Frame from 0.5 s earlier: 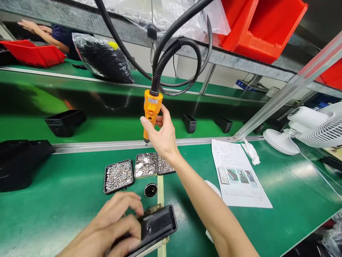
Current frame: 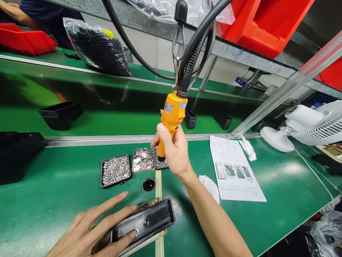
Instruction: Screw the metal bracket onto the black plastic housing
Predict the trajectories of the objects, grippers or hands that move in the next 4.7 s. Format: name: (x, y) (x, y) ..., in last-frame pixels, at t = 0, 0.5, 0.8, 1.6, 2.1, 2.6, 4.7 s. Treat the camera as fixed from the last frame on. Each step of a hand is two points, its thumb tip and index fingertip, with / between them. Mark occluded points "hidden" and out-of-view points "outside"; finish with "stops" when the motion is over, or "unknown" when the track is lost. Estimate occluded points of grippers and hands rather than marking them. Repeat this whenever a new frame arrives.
small silver screw: hidden hidden hidden (131, 204) (130, 205) (129, 204) (81, 217)
right hand: (158, 124)/(159, 128) (157, 123)/(155, 122) (152, 126)/(153, 119) (139, 141)/(141, 158) (115, 155)/(125, 171) (106, 161)/(120, 181) (144, 157)/(132, 169)

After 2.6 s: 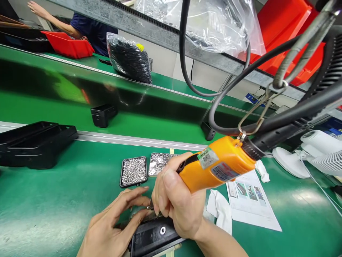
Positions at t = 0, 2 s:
orange electric screwdriver: (207, 169) (224, 179)
small silver screw: (149, 208) (137, 215)
left hand: (146, 208)/(145, 190) outside/(151, 220)
right hand: (162, 167)/(164, 186) (194, 168)/(188, 179)

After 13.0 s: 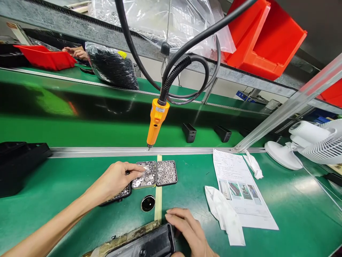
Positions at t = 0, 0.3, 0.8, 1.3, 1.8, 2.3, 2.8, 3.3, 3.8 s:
orange electric screwdriver: (157, 123) (157, 123) (157, 123) (157, 123) (157, 123) (157, 123) (157, 123) (162, 136) (171, 143)
left hand: (143, 171)/(142, 172) (145, 169)/(140, 174) (144, 168)/(140, 176) (128, 246)/(137, 256) outside/(138, 254) outside/(138, 252) (121, 182)/(120, 184) (122, 181)/(123, 185) (123, 182)/(125, 185)
right hand: outside/(166, 219) outside/(167, 217) outside/(168, 216) outside/(169, 215) outside/(168, 216) outside/(169, 215) (154, 146)/(172, 124) (147, 138)/(152, 136) (148, 136)/(151, 131)

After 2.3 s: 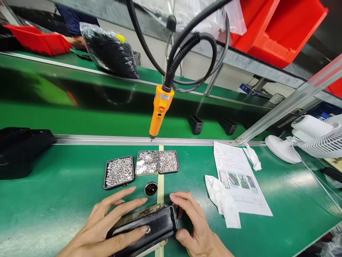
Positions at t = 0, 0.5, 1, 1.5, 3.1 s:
orange electric screwdriver: (160, 111) (160, 111) (166, 124) (175, 130) (170, 159)
left hand: outside/(143, 229) (125, 169)/(124, 171) (126, 168)/(127, 172) (127, 169)/(129, 172) (127, 201)/(121, 202)
right hand: (178, 241)/(172, 199) (158, 133)/(176, 112) (150, 125)/(155, 124) (152, 122)/(154, 118) (144, 154)/(140, 151)

